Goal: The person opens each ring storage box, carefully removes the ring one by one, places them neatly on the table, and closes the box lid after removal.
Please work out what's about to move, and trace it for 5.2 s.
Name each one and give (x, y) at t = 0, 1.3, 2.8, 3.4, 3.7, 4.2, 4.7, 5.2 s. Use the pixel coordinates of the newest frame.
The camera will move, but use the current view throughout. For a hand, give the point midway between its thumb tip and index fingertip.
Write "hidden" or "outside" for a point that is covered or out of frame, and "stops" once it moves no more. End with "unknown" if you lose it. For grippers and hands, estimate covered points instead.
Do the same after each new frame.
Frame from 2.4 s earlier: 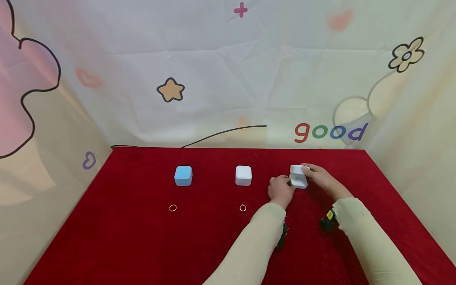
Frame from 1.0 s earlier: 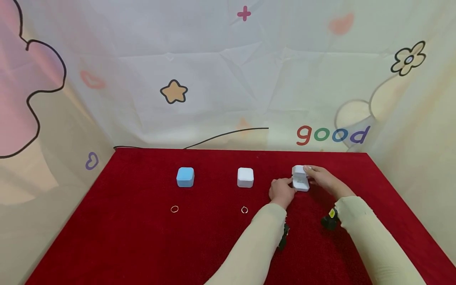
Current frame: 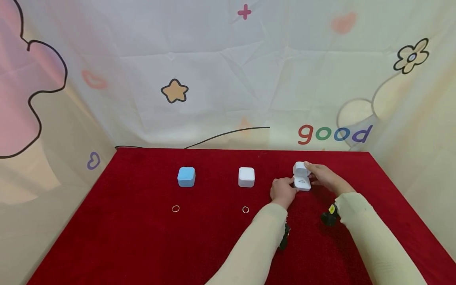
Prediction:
right hand: (301, 164) (304, 163) (307, 174) (304, 178) stops

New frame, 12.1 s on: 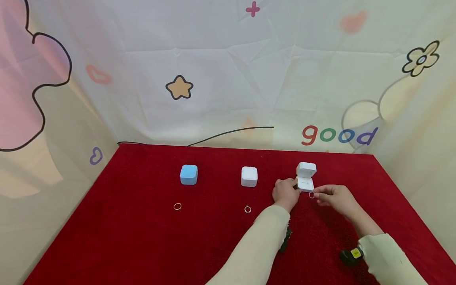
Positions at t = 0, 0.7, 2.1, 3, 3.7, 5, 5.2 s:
thin metal ring: (311, 195) (312, 204) (313, 214) (311, 215) stops
right hand: (310, 191) (312, 200) (312, 209) (311, 210) (309, 210) (308, 207) (308, 205)

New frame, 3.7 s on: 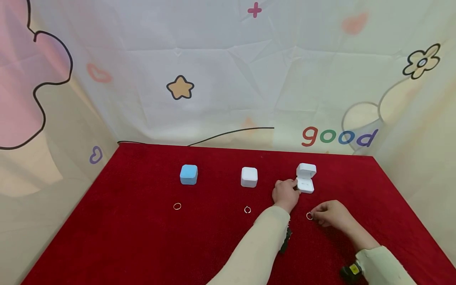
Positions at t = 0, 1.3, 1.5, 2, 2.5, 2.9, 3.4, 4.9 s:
right hand: (309, 211) (308, 208) (308, 206) (314, 190) (316, 174) (315, 166) (310, 164) (307, 170)

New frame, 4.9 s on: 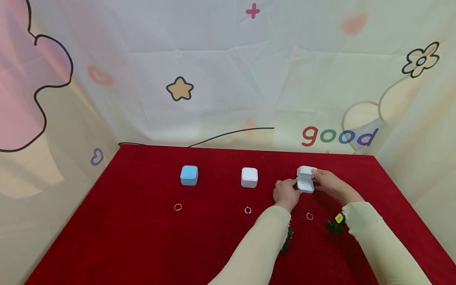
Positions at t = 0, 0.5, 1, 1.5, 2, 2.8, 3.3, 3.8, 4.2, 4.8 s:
right hand: (308, 169) (307, 170) (307, 171) (308, 171) (306, 173) (304, 177) stops

